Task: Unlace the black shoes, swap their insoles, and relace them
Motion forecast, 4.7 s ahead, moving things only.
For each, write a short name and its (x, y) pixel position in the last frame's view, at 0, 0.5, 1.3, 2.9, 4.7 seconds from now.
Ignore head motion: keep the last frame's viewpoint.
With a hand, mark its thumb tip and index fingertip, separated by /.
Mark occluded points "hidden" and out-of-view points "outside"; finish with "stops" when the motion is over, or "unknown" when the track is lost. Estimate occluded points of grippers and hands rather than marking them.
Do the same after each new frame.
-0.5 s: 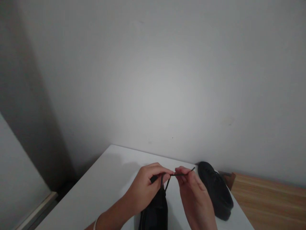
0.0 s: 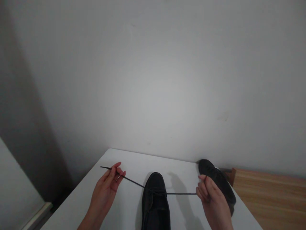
black shoelace: (156, 193) (157, 193) (157, 194) (159, 199) (162, 203)
left hand: (117, 169)/(120, 164) (141, 192)/(143, 193) (148, 197)/(152, 199) (143, 178)/(142, 182) (160, 201)/(157, 221)
right hand: (207, 177)/(200, 178) (174, 198)/(175, 204) (168, 199)/(166, 203) (190, 186)/(188, 189) (172, 213)/(174, 222)

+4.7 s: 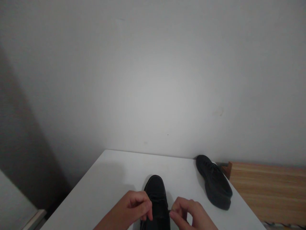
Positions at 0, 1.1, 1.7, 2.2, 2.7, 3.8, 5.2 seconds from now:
black shoelace: (157, 203) (154, 199) (155, 202) (156, 204) (157, 205) (159, 208) (158, 209)
left hand: (155, 202)/(152, 223) (140, 183)/(142, 171) (126, 184)/(130, 186) (143, 209)/(143, 212) (147, 211)/(147, 214) (153, 209)/(156, 215) (160, 205)/(160, 212)
right hand: (168, 212)/(171, 220) (180, 191)/(176, 188) (190, 195)/(186, 196) (174, 213)/(173, 219) (173, 212)/(169, 216) (166, 212)/(161, 215) (162, 203)/(159, 211)

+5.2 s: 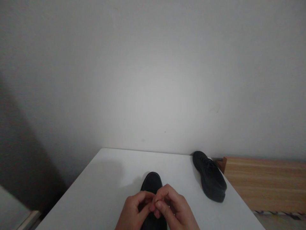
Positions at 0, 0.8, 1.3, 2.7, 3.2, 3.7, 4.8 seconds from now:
black shoelace: (155, 204) (159, 204) (159, 206) (160, 204) (161, 206) (164, 206) (164, 209)
left hand: (158, 200)/(157, 207) (156, 209)/(158, 209) (157, 207)/(153, 210) (157, 210)/(164, 215) unknown
right hand: (159, 199)/(156, 206) (157, 217)/(158, 207) (163, 222)/(163, 220) (165, 208)/(159, 201) (172, 203)/(172, 204) unknown

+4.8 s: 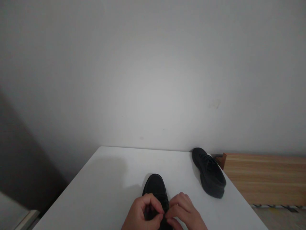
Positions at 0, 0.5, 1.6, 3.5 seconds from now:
black shoe: (157, 201) (157, 201) (157, 201) (186, 174)
black shoelace: (163, 208) (163, 205) (159, 200) (188, 160)
left hand: (158, 217)/(160, 214) (154, 212)/(163, 215) (159, 209)/(167, 210) unknown
right hand: (168, 216)/(167, 219) (166, 209)/(161, 208) (165, 206)/(161, 209) (196, 167)/(193, 160)

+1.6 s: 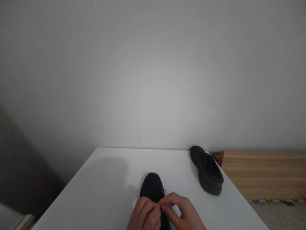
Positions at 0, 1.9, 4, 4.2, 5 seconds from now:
black shoe: (153, 198) (184, 172) (187, 167) stops
black shoelace: (156, 199) (186, 158) stops
right hand: (162, 205)/(158, 208) (193, 165)/(190, 159) unknown

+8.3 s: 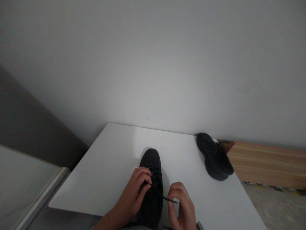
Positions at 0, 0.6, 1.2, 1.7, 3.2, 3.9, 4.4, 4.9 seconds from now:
black shoelace: (156, 186) (153, 180) (152, 178) (153, 178) (154, 182) (153, 178) (153, 177) (152, 175)
left hand: (148, 184)/(151, 187) (143, 189)/(143, 197) (139, 180)/(141, 182) (143, 180)/(146, 183) (145, 190)/(144, 194) (144, 177)/(145, 179) (147, 175)/(146, 172) (143, 174)/(140, 175)
right hand: (171, 201)/(168, 200) (167, 191)/(164, 192) (171, 178)/(169, 179) (163, 179)/(162, 182) (166, 187)/(163, 192) (161, 174)/(161, 176) (161, 174)/(162, 168) (165, 171)/(163, 176)

